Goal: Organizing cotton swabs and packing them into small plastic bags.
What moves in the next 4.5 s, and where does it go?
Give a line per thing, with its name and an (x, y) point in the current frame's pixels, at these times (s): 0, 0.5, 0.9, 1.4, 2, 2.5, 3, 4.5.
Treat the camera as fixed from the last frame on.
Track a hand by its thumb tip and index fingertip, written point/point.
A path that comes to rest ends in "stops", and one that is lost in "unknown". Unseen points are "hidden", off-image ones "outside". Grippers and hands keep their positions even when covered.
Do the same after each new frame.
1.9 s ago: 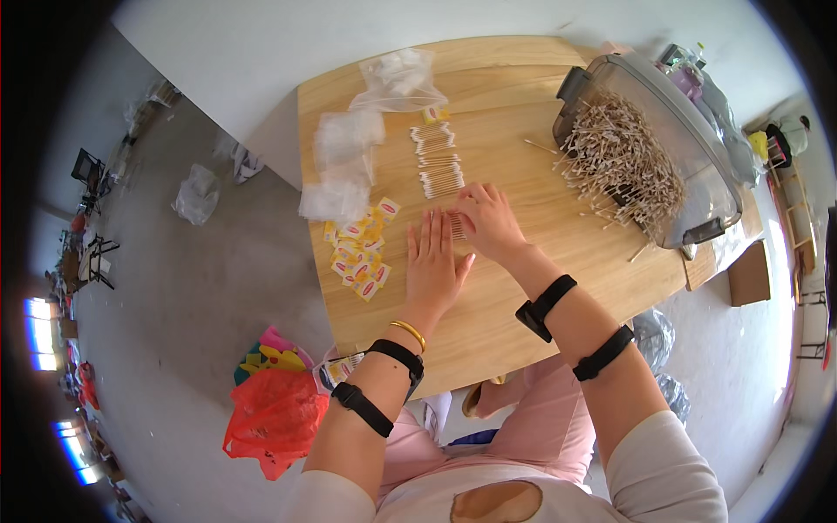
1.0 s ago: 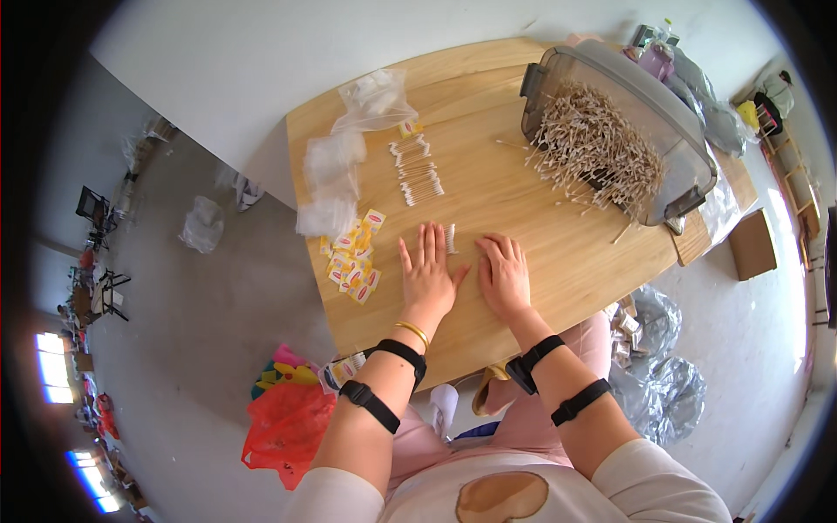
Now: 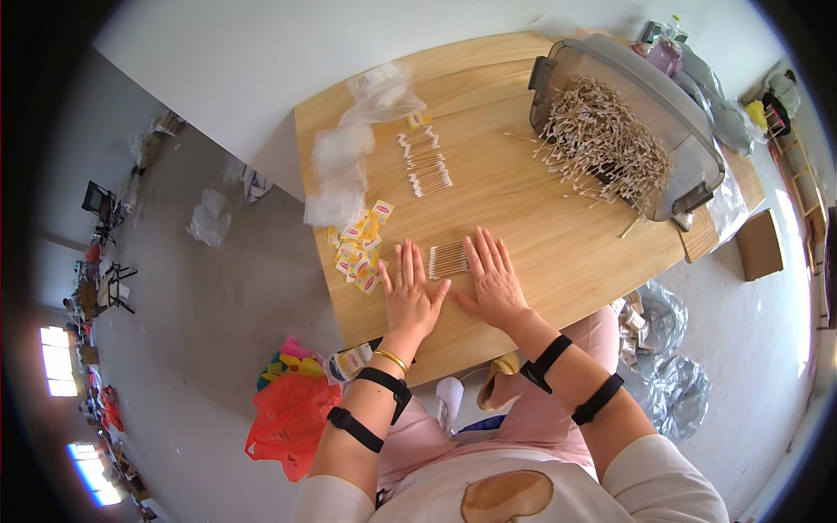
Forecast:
bunch of cotton swabs: (449, 260) (446, 260) (452, 255) (399, 341) (384, 347) (382, 348) (379, 350) (358, 352)
small plastic bag with yellow label: (352, 361) (352, 361) (352, 361) (364, 355) (367, 352) (361, 354) (361, 357) (350, 358)
left hand: (447, 279)/(413, 245) (461, 277)/(427, 243) (374, 297)/(350, 269) (338, 337)/(351, 352) (341, 333)/(360, 338) (334, 335)/(349, 346) (335, 341)/(345, 355) (358, 346)/(356, 343)
right hand: (457, 288)/(466, 241) (445, 282)/(454, 238) (447, 281)/(459, 233) (404, 363)/(402, 316) (386, 368)/(384, 325) (381, 372)/(379, 327) (390, 372)/(389, 321) (397, 343)/(386, 334)

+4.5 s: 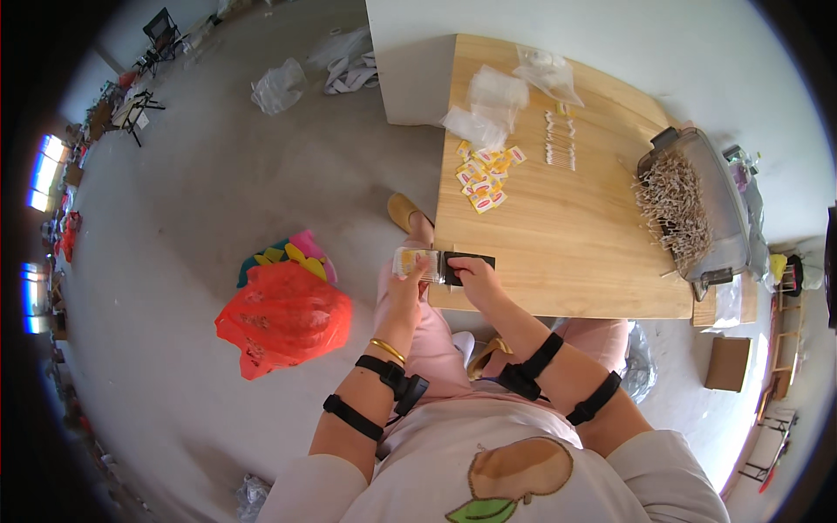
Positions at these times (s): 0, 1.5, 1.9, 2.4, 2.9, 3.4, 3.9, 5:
bunch of cotton swabs: (417, 264) (387, 260) (389, 258) (509, 316) (575, 340) (596, 340) (583, 312) (567, 293)
small plastic bag with yellow label: (415, 264) (386, 262) (391, 266) (543, 368) (624, 406) (648, 401) (627, 364) (608, 337)
left hand: (426, 257)/(416, 256) (389, 254)/(387, 252) (377, 265)/(384, 245) (495, 310)/(513, 292) (576, 355)/(578, 337) (591, 323)/(592, 306) (585, 291)/(585, 277) (571, 277)/(563, 269)
right hand: (459, 273)/(449, 260) (418, 273)/(410, 263) (420, 251)/(423, 242) (543, 333)/(554, 301) (596, 352)/(600, 325) (627, 320)/(614, 301) (606, 286)/(600, 275) (587, 271)/(583, 259)

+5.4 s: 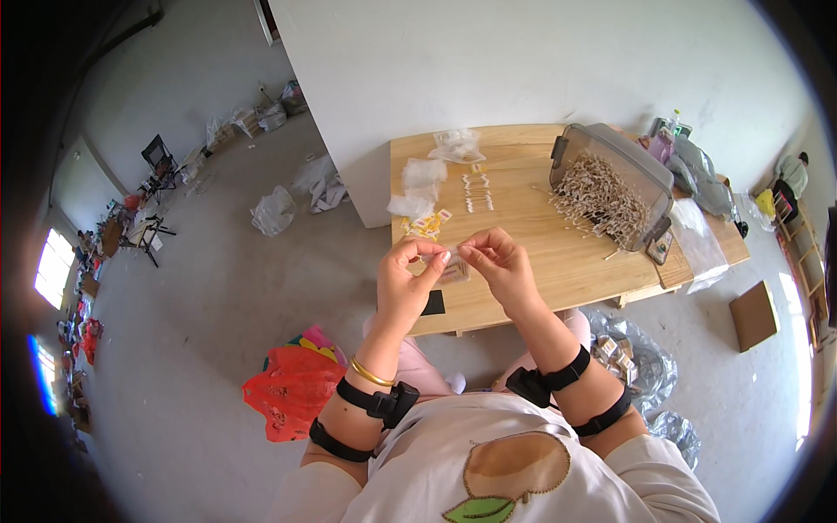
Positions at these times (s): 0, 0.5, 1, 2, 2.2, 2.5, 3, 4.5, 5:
bunch of cotton swabs: (454, 269) (460, 280) (461, 293) (462, 314) (455, 295) (454, 289) (472, 256) (567, 314) hidden
small plastic bag with yellow label: (454, 267) (460, 276) (464, 298) (462, 310) (455, 293) (454, 287) (472, 256) (569, 313) hidden
left hand: (446, 255)/(444, 253) (448, 256)/(440, 260) (468, 291)/(458, 294) (467, 294)/(461, 292) (469, 298)/(467, 290) (467, 297)/(467, 288) (458, 261)/(454, 250) (458, 311)/(457, 308) (461, 315)/(459, 309)
right hand: (462, 248)/(463, 246) (473, 251)/(475, 253) (471, 293)/(484, 294) (467, 291)/(478, 293) (462, 273)/(469, 276) (458, 271)/(464, 268) (496, 258)/(499, 258) (593, 309)/(587, 313) (630, 377)/(631, 378)

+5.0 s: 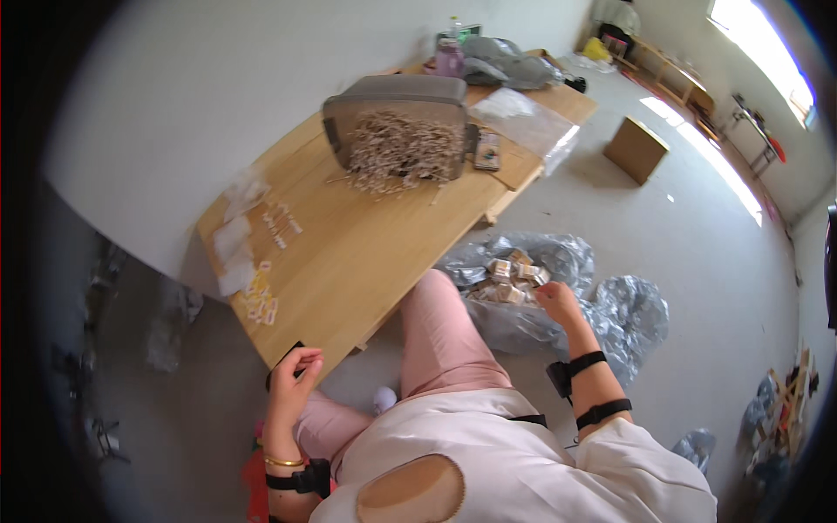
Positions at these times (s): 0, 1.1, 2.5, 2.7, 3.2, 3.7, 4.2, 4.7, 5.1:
empty clear plastic bag: hidden hidden hidden hidden (250, 282) (238, 261) (245, 284) (257, 316) (264, 328)
left hand: (320, 361)/(318, 355) (319, 407)/(311, 399) (275, 303)/(262, 291) (275, 285)/(261, 274) (284, 272)/(270, 262) (234, 258)/(225, 257) (286, 310)/(267, 291) (259, 327)/(244, 324) (272, 335)/(276, 342)
right hand: (537, 294)/(540, 292) outside/(527, 511) (363, 267)/(365, 238) (358, 269)/(362, 238) (363, 271)/(362, 238) (366, 267)/(363, 235) (283, 290)/(283, 296) (272, 312)/(278, 309) (271, 335)/(278, 327)

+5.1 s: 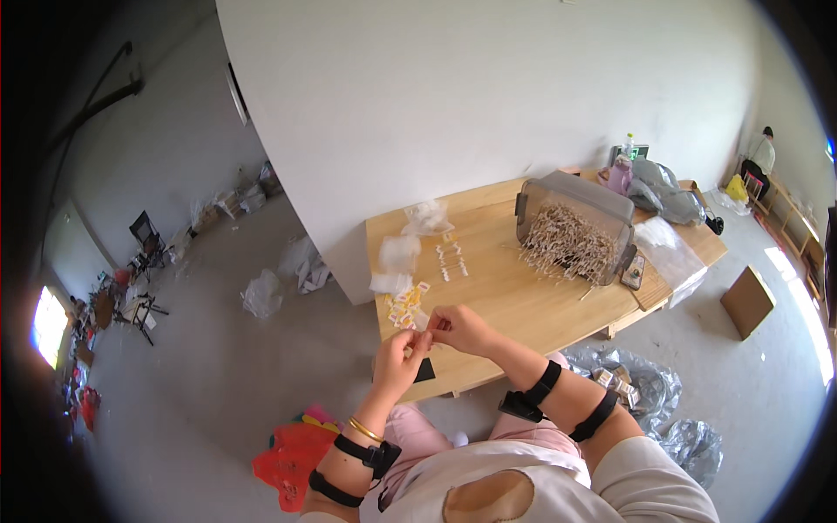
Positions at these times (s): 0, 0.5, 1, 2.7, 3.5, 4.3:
empty clear plastic bag: (424, 327) (427, 324) (423, 331) (370, 392) (392, 382) (298, 332)
left hand: (431, 335)/(427, 343) (430, 334)/(430, 345) (427, 343)/(426, 353) (381, 403)/(369, 384) (404, 396)/(393, 367) (287, 332)/(268, 238)
right hand: (426, 335)/(434, 333) (430, 341)/(440, 339) (431, 343)/(442, 341) (480, 334)/(478, 339) unknown

